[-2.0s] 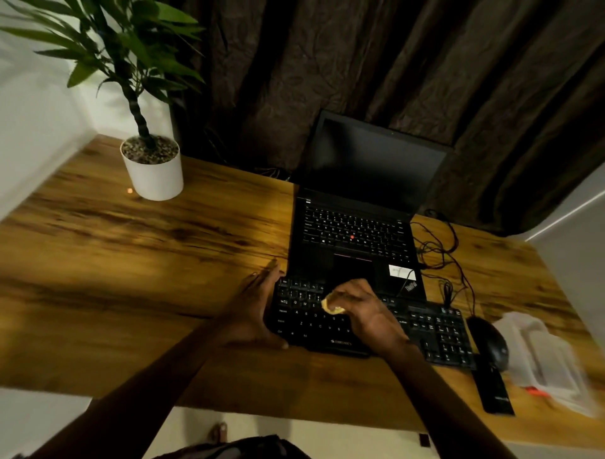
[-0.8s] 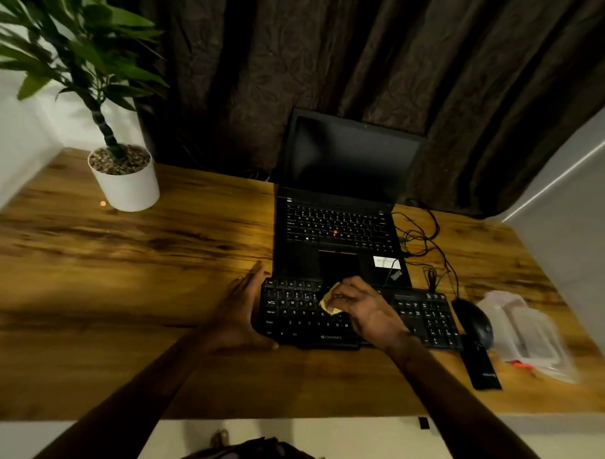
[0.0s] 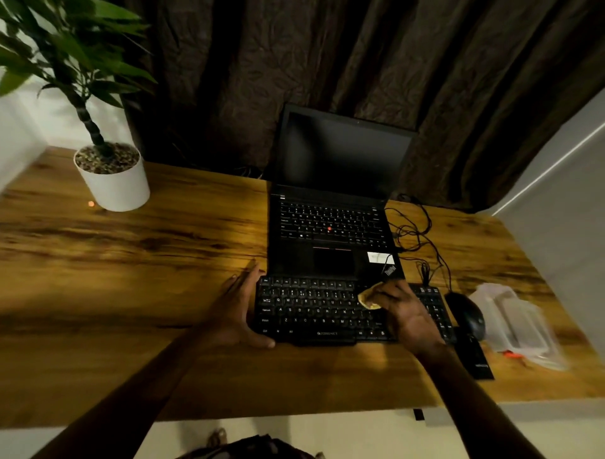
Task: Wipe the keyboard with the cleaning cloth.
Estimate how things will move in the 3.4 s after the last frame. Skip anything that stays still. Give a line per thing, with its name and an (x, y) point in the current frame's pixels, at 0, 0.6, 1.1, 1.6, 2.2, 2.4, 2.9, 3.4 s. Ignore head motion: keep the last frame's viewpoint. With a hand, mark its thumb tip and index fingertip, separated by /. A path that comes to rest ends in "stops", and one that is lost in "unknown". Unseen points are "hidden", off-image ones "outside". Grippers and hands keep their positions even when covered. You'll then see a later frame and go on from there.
yellow cleaning cloth: (369, 298) (365, 304) (385, 312) (380, 316) (372, 318) (346, 314) (336, 309) (323, 306)
left hand: (277, 344)/(258, 258) (278, 346)/(258, 259) (277, 347)/(259, 258) (279, 346)/(260, 259) (279, 344)/(257, 258) (277, 347)/(257, 260) (279, 347)/(259, 261) (283, 333)/(260, 259)
right hand: (387, 319)/(366, 301) (386, 322)/(363, 305) (392, 331)/(392, 310) (386, 338)/(390, 311) (380, 330)/(369, 303) (354, 330)/(342, 302) (346, 326)/(328, 298) (335, 306)/(315, 290)

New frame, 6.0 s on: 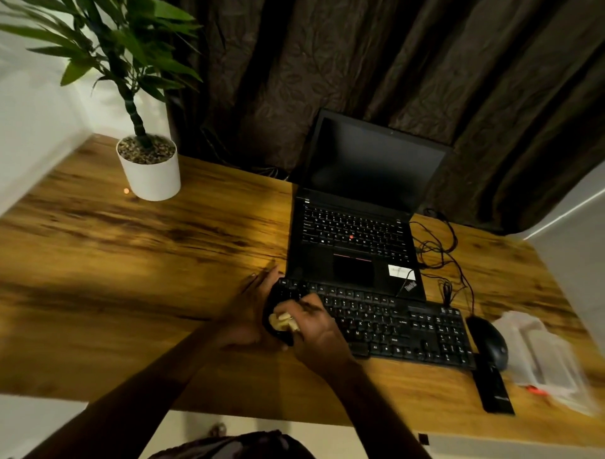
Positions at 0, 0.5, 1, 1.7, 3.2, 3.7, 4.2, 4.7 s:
yellow cleaning cloth: (283, 322) (298, 324) (312, 325) (355, 328) (399, 335) (411, 340) (414, 347) (400, 351)

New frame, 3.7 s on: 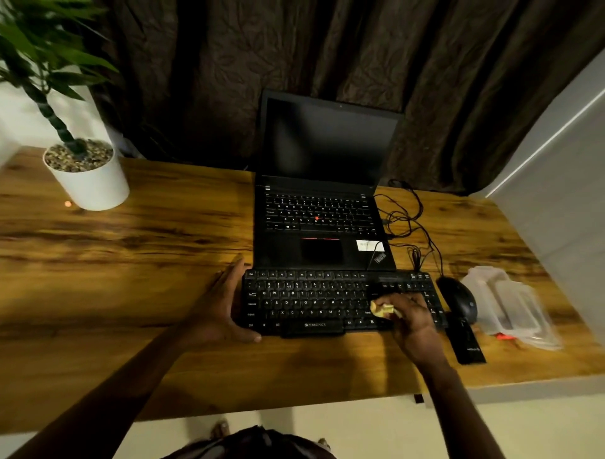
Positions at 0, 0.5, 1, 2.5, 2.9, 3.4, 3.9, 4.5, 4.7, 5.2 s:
yellow cleaning cloth: (383, 309) (386, 316) (373, 322) (303, 322) (270, 324) (255, 323) (313, 316) (361, 297) (349, 305) (362, 294)
left hand: (263, 340)/(243, 254) (263, 341)/(243, 254) (262, 341)/(243, 253) (259, 342)/(242, 255) (260, 345)/(244, 255) (260, 342)/(244, 255) (257, 342)/(243, 255) (263, 330)/(245, 258) (295, 299)/(257, 260) (348, 318)/(326, 308)
right hand: (390, 320)/(375, 303) (398, 328)/(380, 306) (369, 331)/(365, 316) (314, 325)/(297, 314) (276, 324)/(264, 316) (260, 325)/(250, 316) (324, 328)/(311, 313) (367, 302)/(354, 292) (359, 308)/(342, 300) (374, 299)/(357, 285)

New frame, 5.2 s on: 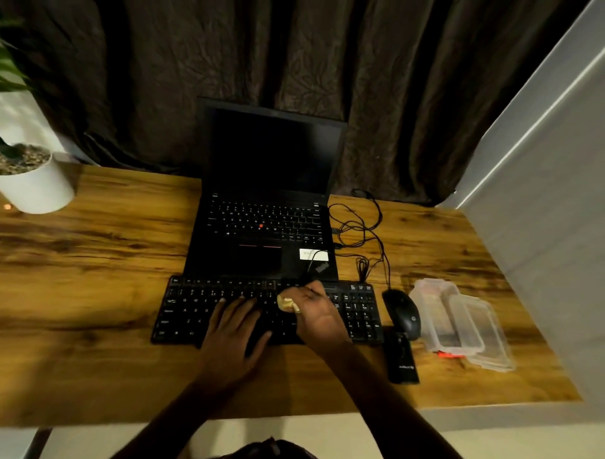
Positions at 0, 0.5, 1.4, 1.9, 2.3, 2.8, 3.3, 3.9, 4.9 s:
yellow cleaning cloth: (287, 304) (327, 289) (333, 291) (359, 280) (370, 281) (378, 293) (356, 295) (356, 295) (340, 301)
left hand: (268, 328)/(255, 317) (283, 346)/(277, 317) stops
right hand: (300, 310)/(283, 294) (337, 290)/(320, 279) (339, 292)/(325, 284) (372, 283)/(356, 277) (375, 284)/(364, 279) (384, 297)/(373, 288) (363, 296)/(351, 291) (362, 298)/(349, 291) (348, 303)/(333, 298)

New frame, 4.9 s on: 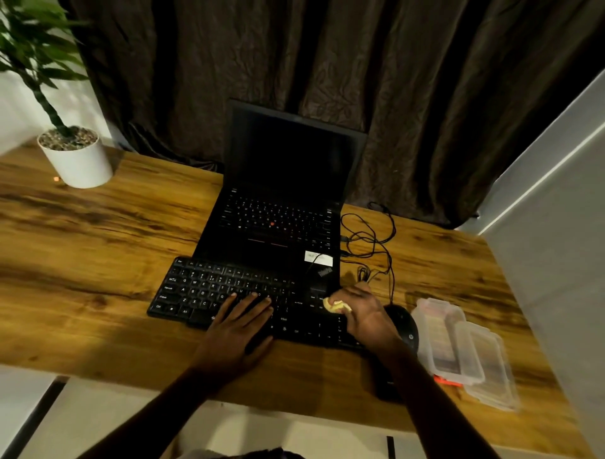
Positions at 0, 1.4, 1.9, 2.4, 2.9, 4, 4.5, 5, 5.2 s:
yellow cleaning cloth: (336, 306) (367, 315) (369, 322) (364, 325) (367, 325) (358, 334) (350, 340) (341, 342) (338, 343)
right hand: (343, 310)/(329, 301) (375, 322)/(360, 310) (379, 328)/(367, 314) (380, 331)/(359, 314) (382, 332)/(363, 315) (367, 341)/(350, 326) (355, 343)/(344, 336) (346, 341)/(335, 339) (346, 346)/(334, 340)

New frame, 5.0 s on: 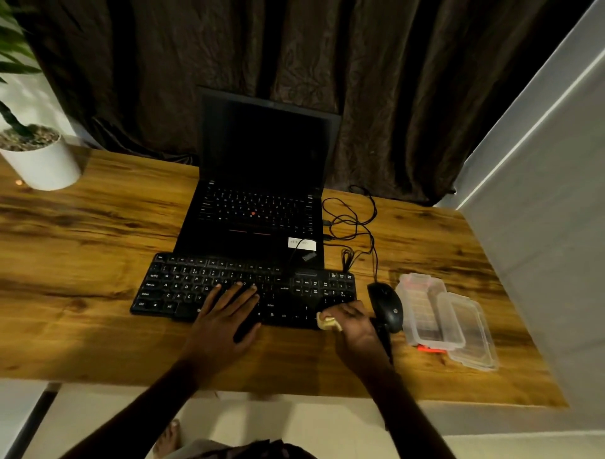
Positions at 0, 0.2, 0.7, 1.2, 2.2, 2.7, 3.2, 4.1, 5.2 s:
yellow cleaning cloth: (328, 322) (325, 323) (318, 316) (318, 308) (323, 307) (337, 308) (316, 313) (245, 310) (190, 311)
left hand: (259, 324)/(255, 296) (258, 324)/(255, 297) (257, 324)/(254, 297) (259, 324)/(255, 297) (257, 324)/(254, 296) (258, 324)/(254, 296) (246, 319)/(243, 292) (162, 311)/(155, 280) (165, 312)/(181, 278)
right hand: (333, 320)/(323, 320) (332, 325)/(321, 321) (329, 321)/(312, 304) (331, 314)/(313, 294) (335, 314)/(322, 293) (345, 324)/(338, 299) (327, 331)/(320, 314) (248, 322)/(251, 303) (200, 300)/(201, 290)

